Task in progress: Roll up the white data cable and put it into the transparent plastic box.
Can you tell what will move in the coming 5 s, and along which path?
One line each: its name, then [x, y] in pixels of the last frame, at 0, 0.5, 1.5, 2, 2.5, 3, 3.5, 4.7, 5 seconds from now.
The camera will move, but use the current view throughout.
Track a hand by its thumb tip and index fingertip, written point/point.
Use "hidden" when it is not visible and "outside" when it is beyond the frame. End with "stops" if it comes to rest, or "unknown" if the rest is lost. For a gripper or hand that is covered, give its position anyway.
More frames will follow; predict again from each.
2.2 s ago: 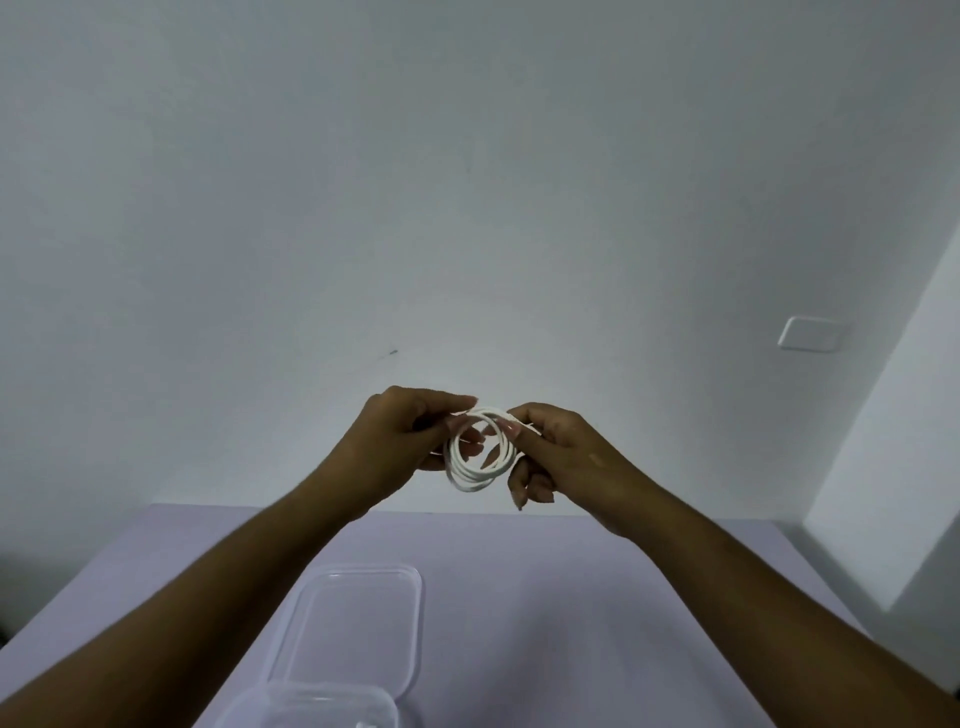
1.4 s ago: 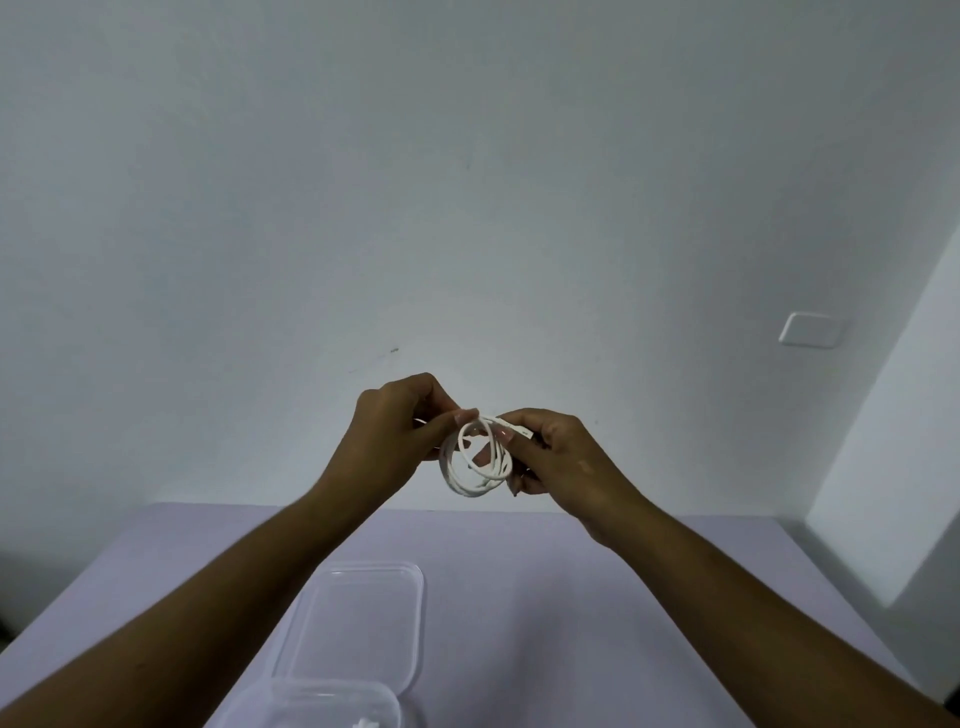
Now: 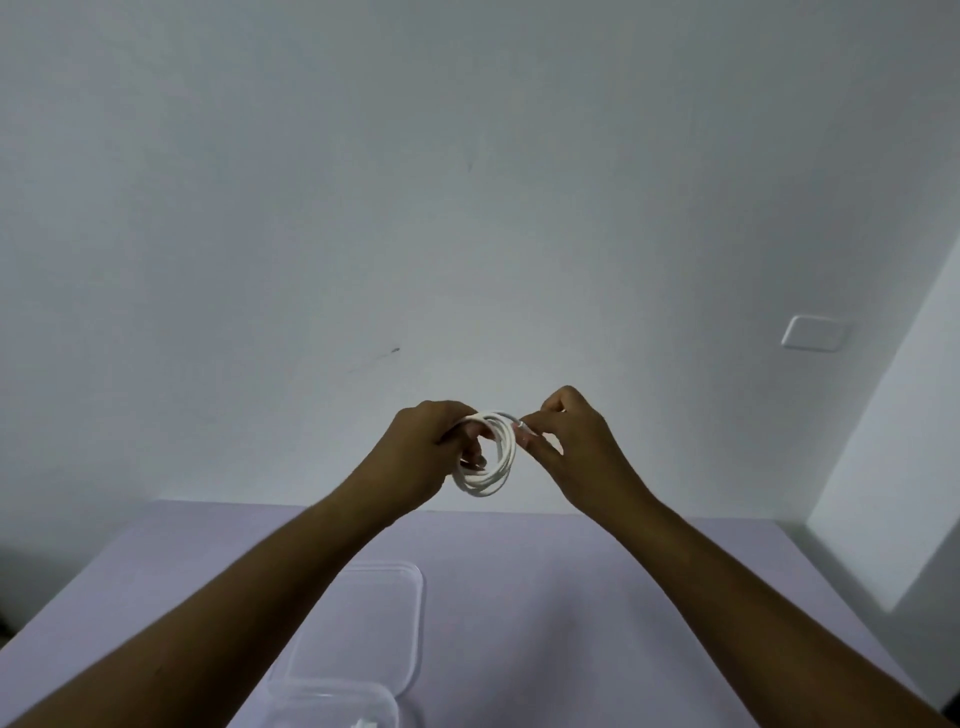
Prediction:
white data cable: [483, 453] [481, 444] [482, 454] [491, 462] [497, 455] [493, 451] [502, 444] [504, 455] [514, 446]
left hand: [463, 422]/[484, 442] [452, 420]/[461, 434] [460, 433]/[464, 455] [477, 439]/[477, 461] [482, 441]/[485, 463] [496, 461]/[507, 456] [484, 419]/[492, 417] [480, 457]/[485, 454] [467, 449]/[493, 432]
right hand: [517, 428]/[524, 445] [504, 418]/[486, 437] [496, 450]/[482, 410] [489, 448]/[494, 427] [532, 416]/[520, 420] [521, 420]/[519, 417] [523, 427]/[527, 418] [521, 433]/[520, 420] [529, 426]/[528, 412]

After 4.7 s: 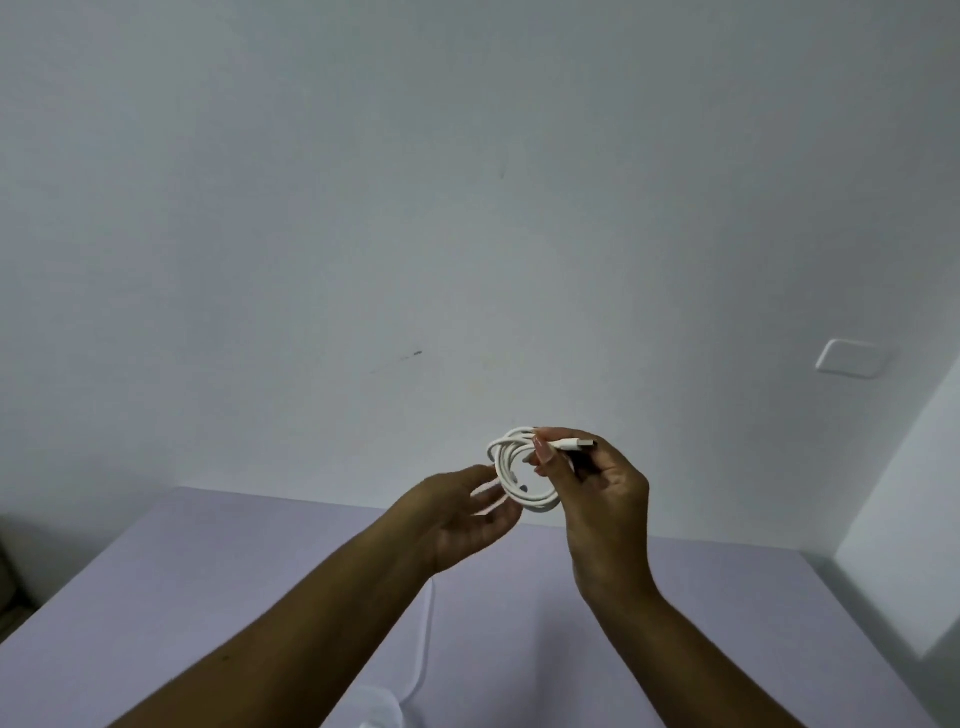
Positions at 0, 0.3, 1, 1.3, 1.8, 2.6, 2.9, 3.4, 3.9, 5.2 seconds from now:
white data cable: [525, 468] [536, 460] [528, 465] [527, 468] [530, 464] [518, 460] [517, 463] [513, 486] [477, 521] outside
left hand: [500, 468]/[504, 466] [487, 459]/[515, 444] [498, 462]/[502, 456] [501, 475]/[508, 458] [504, 452]/[515, 437] [517, 458]/[515, 449] [509, 465]/[505, 471] [478, 483]/[474, 489] [458, 525]/[464, 524] outside/[259, 726]
right hand: [544, 447]/[544, 434] [552, 440]/[552, 427] [543, 441]/[543, 430] [540, 442]/[540, 433] [544, 441]/[543, 434] [541, 441]/[541, 432] [547, 436]/[547, 436] [557, 440]/[553, 442] [489, 494]/[491, 487] outside

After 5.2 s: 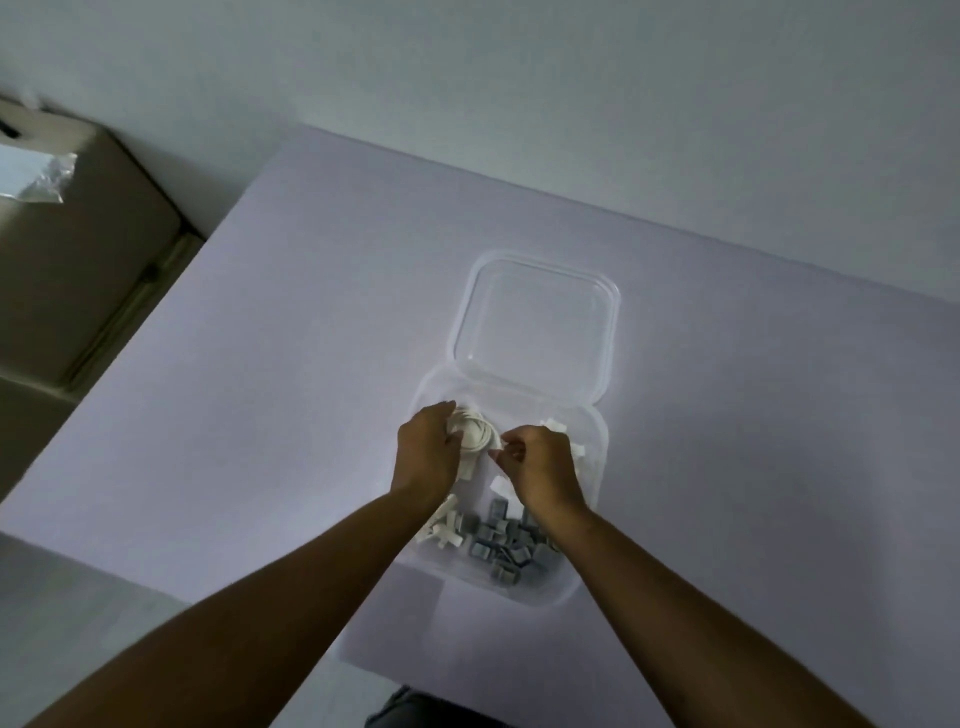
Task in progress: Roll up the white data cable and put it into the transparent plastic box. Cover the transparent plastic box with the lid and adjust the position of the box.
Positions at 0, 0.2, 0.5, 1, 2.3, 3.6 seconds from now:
white data cable: [473, 432] [469, 431] [469, 431] [469, 431] [464, 434] [676, 362]
transparent plastic lid: [535, 327] [535, 327] [535, 327] [524, 331] [491, 458] [700, 381]
transparent plastic box: [495, 492] [495, 492] [495, 492] [495, 492] [485, 495] [739, 404]
left hand: [455, 425]/[454, 402] [448, 393]/[463, 375] [439, 317]/[439, 297] [459, 301]/[461, 325] [413, 420]/[410, 392] [669, 344]/[657, 331]
right hand: [493, 445]/[505, 441] [534, 394]/[534, 408] [605, 354]/[610, 351] [600, 367]/[605, 354] [563, 495]/[587, 440] [838, 401]/[857, 372]

